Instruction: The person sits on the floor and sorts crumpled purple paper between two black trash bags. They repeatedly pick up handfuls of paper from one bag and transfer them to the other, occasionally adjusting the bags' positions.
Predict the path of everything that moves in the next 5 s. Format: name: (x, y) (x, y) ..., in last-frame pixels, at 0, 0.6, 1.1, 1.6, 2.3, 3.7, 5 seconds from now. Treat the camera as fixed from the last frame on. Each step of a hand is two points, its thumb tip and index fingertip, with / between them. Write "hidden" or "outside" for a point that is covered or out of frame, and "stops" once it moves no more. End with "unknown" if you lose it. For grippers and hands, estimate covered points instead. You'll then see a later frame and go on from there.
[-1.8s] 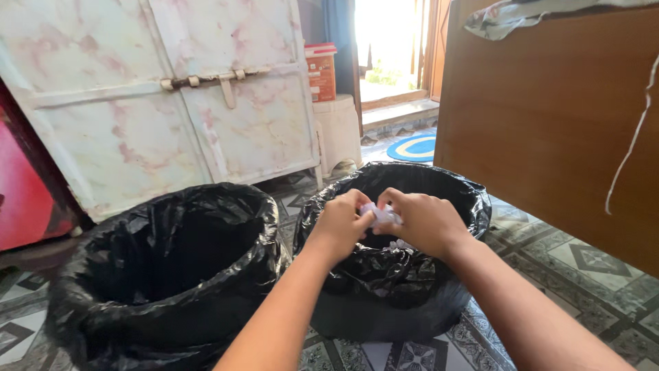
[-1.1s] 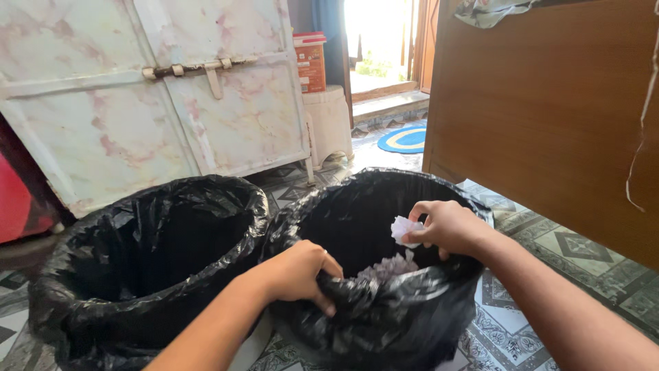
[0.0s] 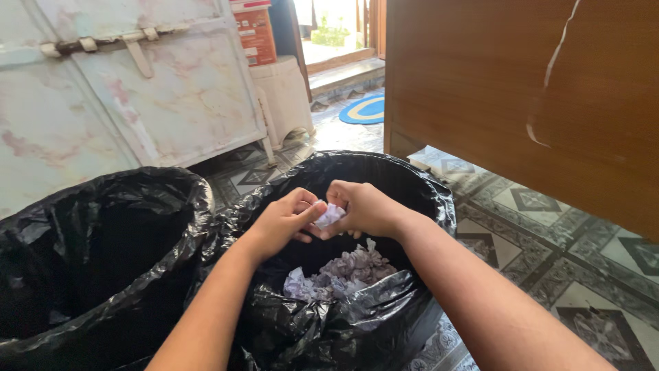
large bin with black trash bag: (329, 263) (329, 263) (329, 263) (329, 263) (333, 258) (336, 254) (358, 241)
crumpled purple paper: (327, 214) (315, 214) (341, 205) (348, 195) hidden hidden hidden
left hand: (324, 213)/(319, 209) (308, 220)/(319, 207) (313, 203)/(317, 205) (274, 223)/(252, 174) (248, 218)/(244, 190) (247, 220)/(241, 192) (15, 320)/(19, 296)
right hand: (325, 238)/(333, 209) (347, 216)/(339, 220) (337, 215)/(345, 194) (346, 207)/(347, 201) (359, 174)/(354, 160) (329, 187)/(359, 197) (121, 250)/(151, 205)

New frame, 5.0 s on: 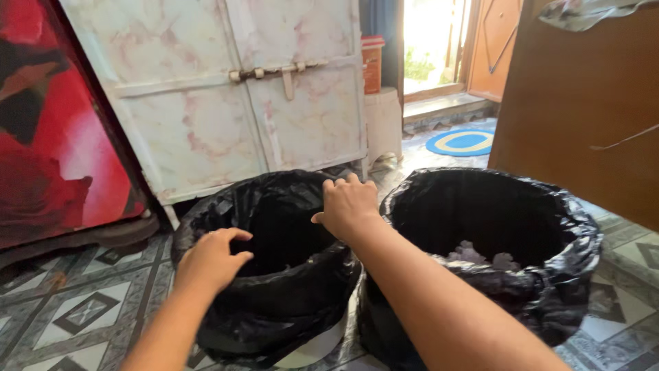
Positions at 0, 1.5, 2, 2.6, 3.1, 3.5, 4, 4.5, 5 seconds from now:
white bucket with black trash bag: (270, 266) (253, 245) (273, 244) (253, 236) (245, 272) (238, 265) stops
crumpled purple paper: hidden hidden hidden (286, 270) (291, 207) (359, 203) (446, 203) (444, 219) (442, 218)
left hand: (248, 254)/(246, 240) (204, 266)/(193, 212) (222, 267)/(213, 208) (196, 264)/(178, 214) (175, 276)/(161, 264) (338, 221)/(326, 194) (446, 220)/(438, 204) (452, 221)/(430, 217) (430, 217)/(423, 218)
right hand: (314, 221)/(333, 194) (339, 248)/(336, 224) (271, 305)/(272, 270) (283, 283)/(293, 264) (294, 229)/(279, 222) (364, 206)/(356, 187) (446, 203)/(454, 187) (440, 204)/(452, 215) (446, 200)/(452, 200)

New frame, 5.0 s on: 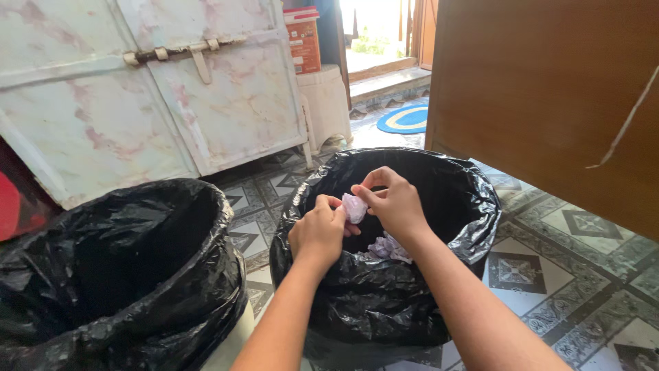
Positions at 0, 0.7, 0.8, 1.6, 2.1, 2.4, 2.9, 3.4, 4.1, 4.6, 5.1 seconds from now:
crumpled purple paper: (354, 207) (360, 212) (358, 214) (366, 206) (387, 181) (370, 199) (377, 202) hidden hidden hidden hidden
left hand: (341, 207)/(337, 208) (351, 211)/(345, 216) (347, 212)/(344, 216) (345, 212)/(345, 220) (352, 216)/(344, 219) (353, 218)/(344, 219) (354, 221)/(344, 221) (352, 223)/(345, 224) (352, 222)/(344, 223) (347, 214)/(348, 216) (232, 211)/(251, 184)
right hand: (354, 188)/(364, 186) (353, 224)/(353, 200) (349, 228)/(351, 202) (360, 202)/(376, 210) (391, 193)/(400, 172) (364, 209)/(381, 207) (366, 203)/(385, 195) (389, 197)/(377, 184) (361, 177)/(377, 205) (363, 197)/(378, 192) (318, 194)/(315, 173)

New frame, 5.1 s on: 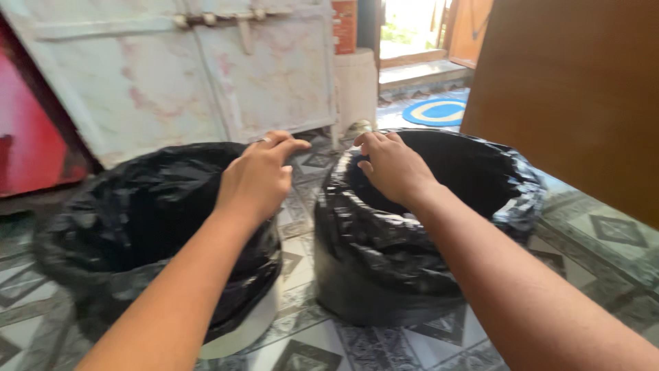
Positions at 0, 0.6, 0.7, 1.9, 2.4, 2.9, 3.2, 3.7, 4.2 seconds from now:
white bucket with black trash bag: (163, 247) (186, 249) (193, 249) (204, 206) (215, 213) (215, 201) (205, 194) (204, 241) (198, 227)
left hand: (285, 172)/(304, 148) (100, 225)/(113, 196) (82, 241)/(68, 200) (131, 254)/(92, 194) (135, 253)/(94, 196) (136, 239)/(102, 179) (129, 237)/(88, 183) (102, 246)/(96, 225) (246, 175)/(252, 169)
right hand: (363, 166)/(361, 145) (272, 208)/(275, 198) (269, 205)/(271, 192) (256, 237)/(239, 223) (237, 262)/(238, 228) (252, 252)/(244, 240) (259, 243)/(244, 243) (260, 230)/(247, 235) (249, 166)/(248, 156)

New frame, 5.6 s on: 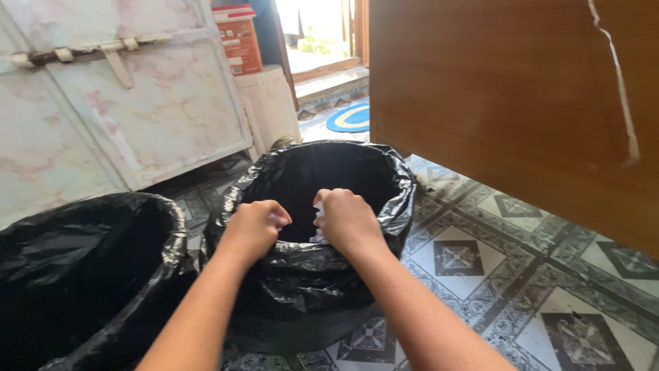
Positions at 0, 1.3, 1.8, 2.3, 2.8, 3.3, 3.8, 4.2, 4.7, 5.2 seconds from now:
crumpled purple paper: (320, 210) (373, 222) (361, 215) (361, 205) (336, 201) (307, 208) (336, 224) (320, 221) (339, 192) (317, 217)
small crumpled purple paper: (277, 218) (293, 229) (283, 240) (279, 237) hidden hidden hidden hidden hidden hidden
left hand: (277, 221)/(285, 221) (301, 230)/(303, 234) (284, 248)/(294, 240) (283, 243)/(299, 234) (291, 237)/(291, 215) (304, 221)/(307, 218) (302, 217)/(304, 230) (318, 228)/(315, 228) (313, 233)/(315, 226) (318, 231)/(317, 227)
right hand: (316, 222)/(319, 204) (356, 215)/(368, 203) (357, 221)/(355, 210) (356, 215)/(354, 205) (331, 205)/(335, 187) (308, 217)/(309, 190) (328, 226)/(322, 218) (319, 217)/(317, 212) (344, 188)/(339, 186) (316, 226)/(306, 207)

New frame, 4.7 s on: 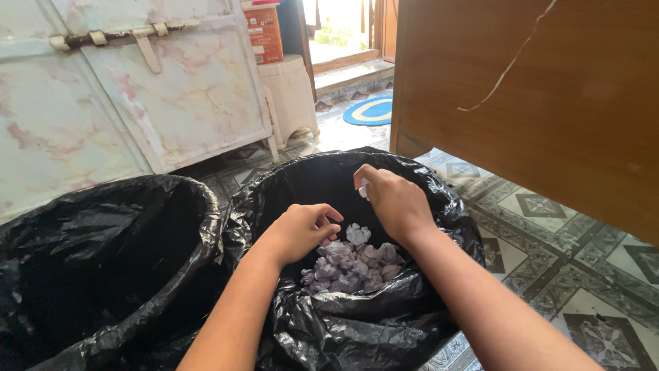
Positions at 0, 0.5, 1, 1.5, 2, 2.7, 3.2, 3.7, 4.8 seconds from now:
crumpled purple paper: (364, 190) (342, 213) (338, 215) (339, 220) (333, 215) (366, 203) (365, 197) hidden hidden
left hand: (337, 230)/(338, 222) (342, 227)/(340, 223) (329, 218)/(337, 230) (328, 232)/(337, 224) (325, 214)/(312, 197) (307, 225)/(316, 211) stops
right hand: (370, 185)/(364, 183) (341, 223)/(332, 203) (344, 210)/(340, 202) (351, 214)/(348, 206) (330, 234)/(316, 201) (343, 215)/(368, 210) (355, 200)/(349, 181) (358, 179)/(372, 200) (332, 223)/(340, 205)

